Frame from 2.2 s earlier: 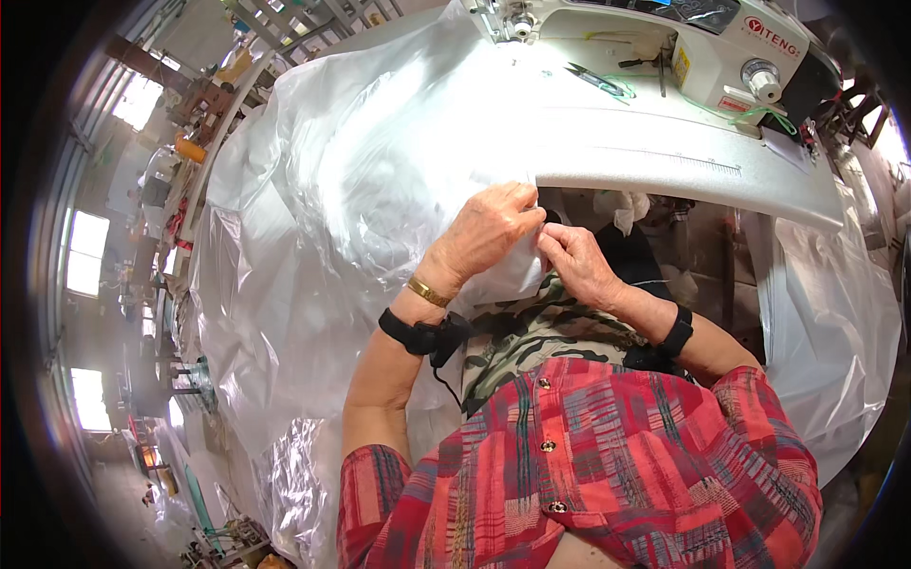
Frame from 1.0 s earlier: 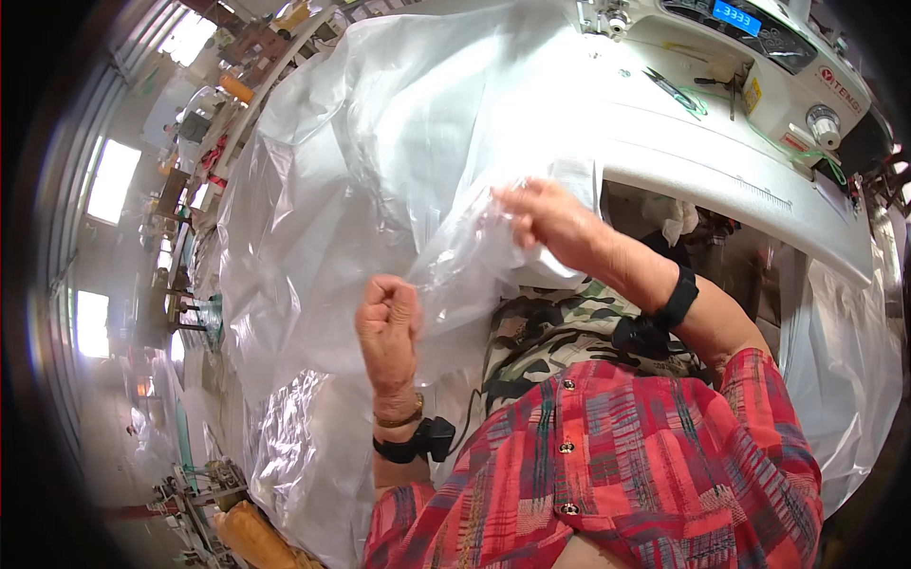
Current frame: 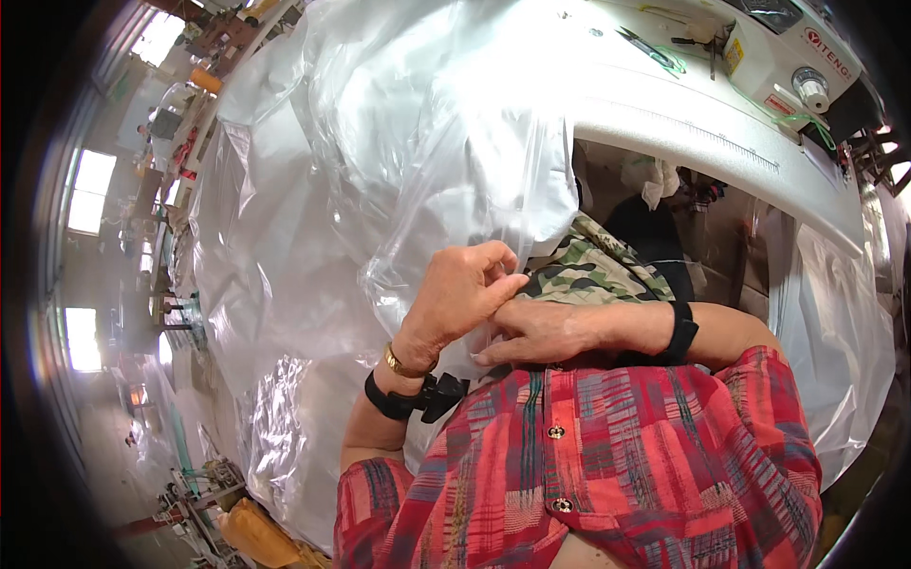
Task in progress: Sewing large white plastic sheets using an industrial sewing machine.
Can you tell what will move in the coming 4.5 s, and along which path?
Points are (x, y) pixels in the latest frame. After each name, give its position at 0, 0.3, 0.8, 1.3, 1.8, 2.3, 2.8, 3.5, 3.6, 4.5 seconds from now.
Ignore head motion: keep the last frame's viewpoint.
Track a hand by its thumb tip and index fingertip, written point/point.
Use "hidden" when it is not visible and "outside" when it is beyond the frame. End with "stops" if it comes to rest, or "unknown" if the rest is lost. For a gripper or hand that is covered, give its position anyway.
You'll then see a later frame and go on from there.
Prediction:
large translucent white plastic sheet: (384, 192) (386, 200) (378, 206) (376, 213) (370, 192) (351, 202) (354, 212) (381, 118) (377, 125) (364, 137)
left hand: (523, 281)/(506, 269) (502, 280)/(507, 276) (501, 271)/(509, 261) (517, 281)/(515, 276) (464, 269)/(462, 262) (504, 295)/(500, 291) (492, 305)/(498, 262) (525, 221)/(530, 218) (525, 197)/(528, 197) (496, 72)/(472, 49)
right hand: (480, 359)/(510, 353) (565, 224)/(570, 227) (523, 283)/(513, 276) (524, 326)/(522, 304) (486, 205)/(481, 192) (539, 218)/(536, 208) (553, 94)/(543, 87) (551, 77)/(559, 58) (549, 77)/(558, 57) (573, 66)/(564, 44)

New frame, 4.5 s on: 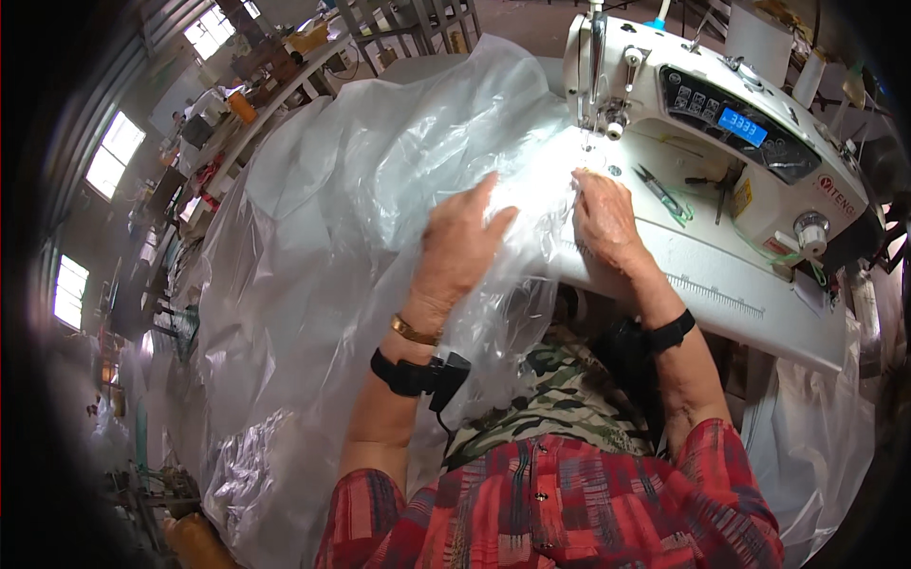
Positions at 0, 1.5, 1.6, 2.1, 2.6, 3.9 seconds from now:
large translucent white plastic sheet: (377, 249) (410, 255) (408, 256) (396, 276) (405, 302) (376, 321)
left hand: (508, 209)/(489, 178) (429, 217)/(408, 183) (431, 216)/(412, 182) (510, 306)/(503, 286) (507, 396)/(498, 369) (527, 414)/(518, 413)
right hand: (582, 199)/(576, 174) (562, 386)/(546, 395) (567, 388)/(563, 389) (509, 376)/(517, 361) (491, 446)/(488, 428) (522, 448)/(527, 438)

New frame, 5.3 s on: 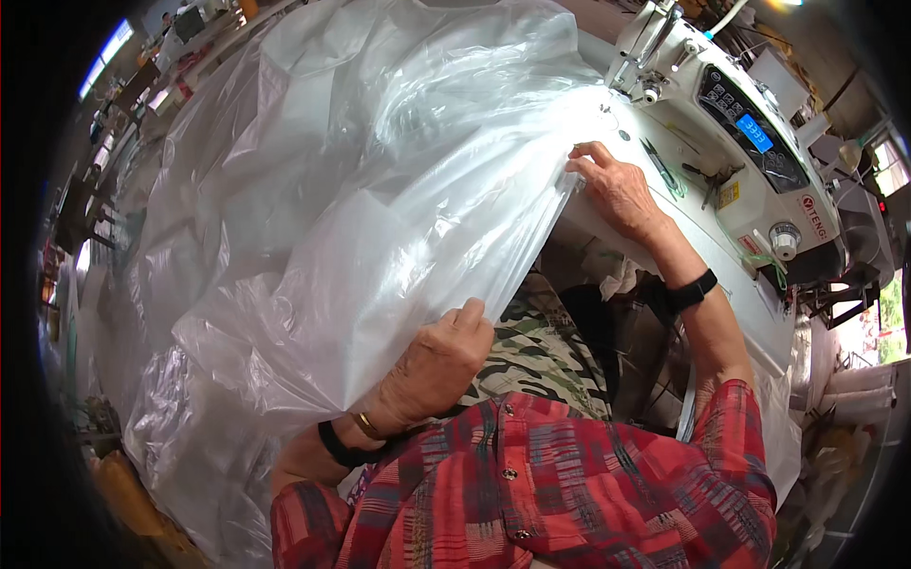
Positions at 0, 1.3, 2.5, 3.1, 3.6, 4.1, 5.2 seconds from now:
large translucent white plastic sheet: (356, 213) (414, 128) (382, 161) (405, 124) (399, 147) (389, 134) (421, 128)
left hand: (470, 342)/(474, 339) (497, 274)/(522, 263) (467, 334)/(483, 322) (346, 258)/(360, 249) (588, 284)/(629, 259) (469, 164)/(466, 113) (428, 112)/(444, 85)
right hand: (589, 183)/(576, 172) (568, 158)/(580, 147) (596, 177)/(604, 159) (569, 206)/(578, 205) (543, 248)/(556, 239) (529, 260)/(544, 255) (563, 249)/(538, 251)

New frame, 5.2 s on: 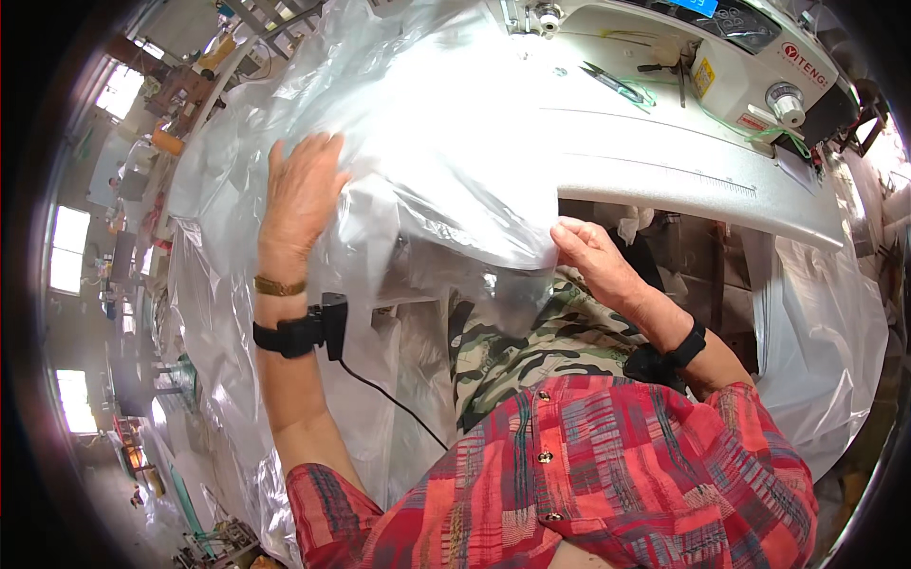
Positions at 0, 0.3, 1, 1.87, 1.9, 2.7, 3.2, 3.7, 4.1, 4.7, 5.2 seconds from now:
large translucent white plastic sheet: (349, 192) (347, 191) (347, 193) (337, 207) (337, 206) (334, 204) (338, 199) (340, 201) (345, 196) (353, 166) (351, 178)
left hand: (351, 168)/(350, 134) (521, 189)/(516, 154) (521, 188)/(505, 150) (483, 199)/(463, 141) (483, 198)/(463, 140) (514, 147)/(496, 141) (513, 138)/(496, 133) (518, 142)/(516, 138) (515, 130)/(506, 125) (518, 131)/(512, 124) (519, 153)/(515, 146)
right hand: (549, 230)/(528, 240) (536, 225)/(523, 236) (548, 254)/(559, 268) (562, 178)/(543, 150) (559, 173)/(540, 148) (553, 117)/(556, 106) (536, 150)/(537, 142) (533, 140)/(534, 130) (536, 150)/(539, 125) (441, 224)/(460, 160) (467, 222)/(463, 184)

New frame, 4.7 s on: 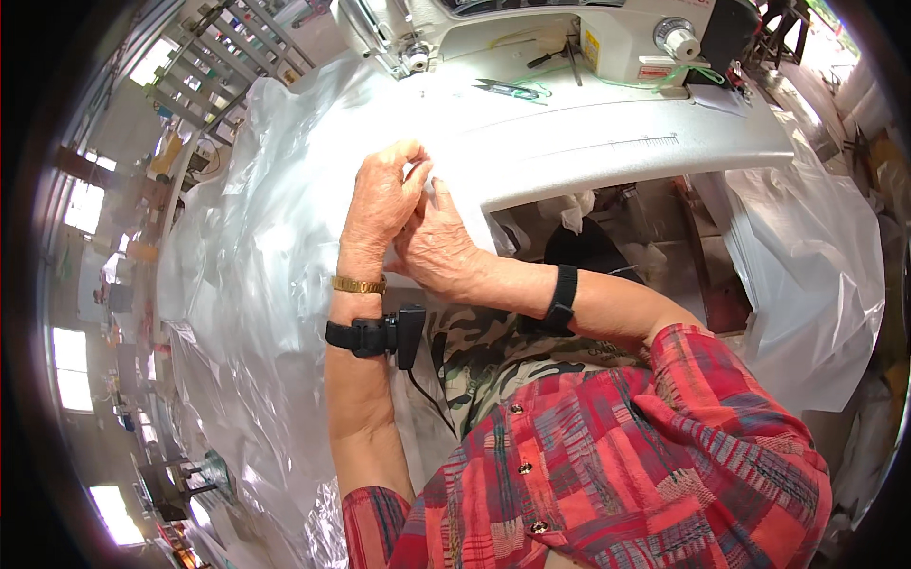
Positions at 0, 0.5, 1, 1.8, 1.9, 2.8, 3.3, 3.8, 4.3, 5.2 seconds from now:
large translucent white plastic sheet: (299, 242) (301, 252) (299, 269) (302, 268) (302, 268) (304, 270) (300, 267) (278, 251) (277, 265) (277, 275)
left hand: (428, 167)/(421, 163) (438, 186)/(432, 180) (440, 186)/(436, 188) (443, 185)/(441, 182) (444, 187)/(442, 183) (448, 211)/(445, 203) (446, 207)/(451, 185) (431, 179)/(434, 165) (413, 135)/(412, 130) (411, 165)/(411, 153)
right hand: (392, 270)/(390, 208) (416, 261)/(400, 228) (504, 247)/(515, 250) (483, 266)/(489, 277) (485, 256)/(491, 263) (478, 265)/(484, 252) (481, 267)/(482, 253) (464, 224)/(468, 214) (433, 159)/(443, 157) (446, 146)/(456, 143)

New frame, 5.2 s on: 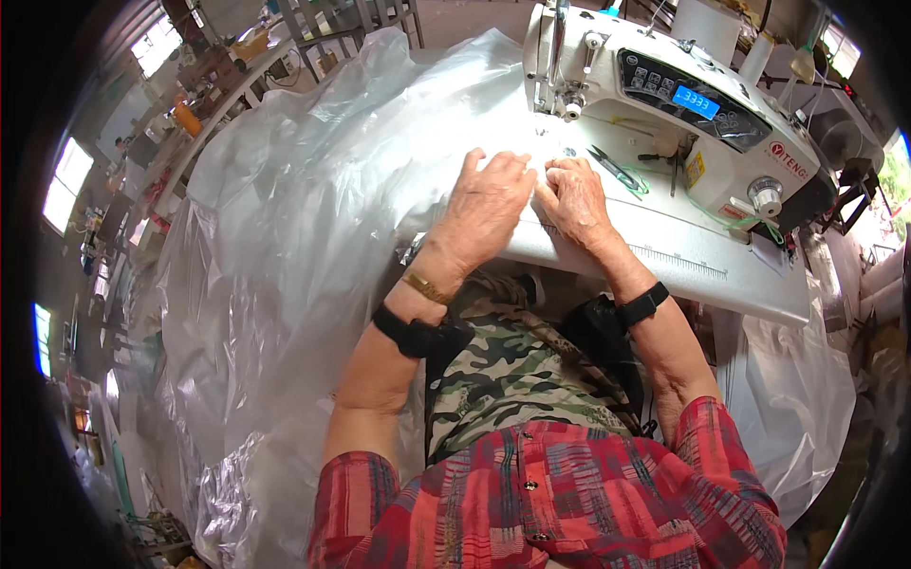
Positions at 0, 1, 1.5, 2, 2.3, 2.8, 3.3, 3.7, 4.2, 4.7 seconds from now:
large translucent white plastic sheet: (327, 220) (328, 230) (321, 236) (325, 223) (333, 202) (317, 208) (319, 209) (329, 212) (328, 215) (336, 193)
left hand: (507, 189)/(513, 179) (515, 197)/(531, 193) (517, 198)/(527, 197) (517, 196)/(532, 190) (508, 192)/(521, 185) (516, 184)/(513, 180) (522, 173)/(517, 172) (527, 162)/(512, 163) (516, 160)/(514, 154) (508, 168)/(510, 168)
right hand: (540, 188)/(547, 189) (542, 190)/(556, 197) (539, 199)/(546, 197) (549, 204)/(555, 198) (544, 192)/(543, 183) (541, 192)/(542, 179) (537, 168)/(541, 172) (536, 163)/(543, 165) (538, 169)/(538, 165) (540, 176)/(540, 172)

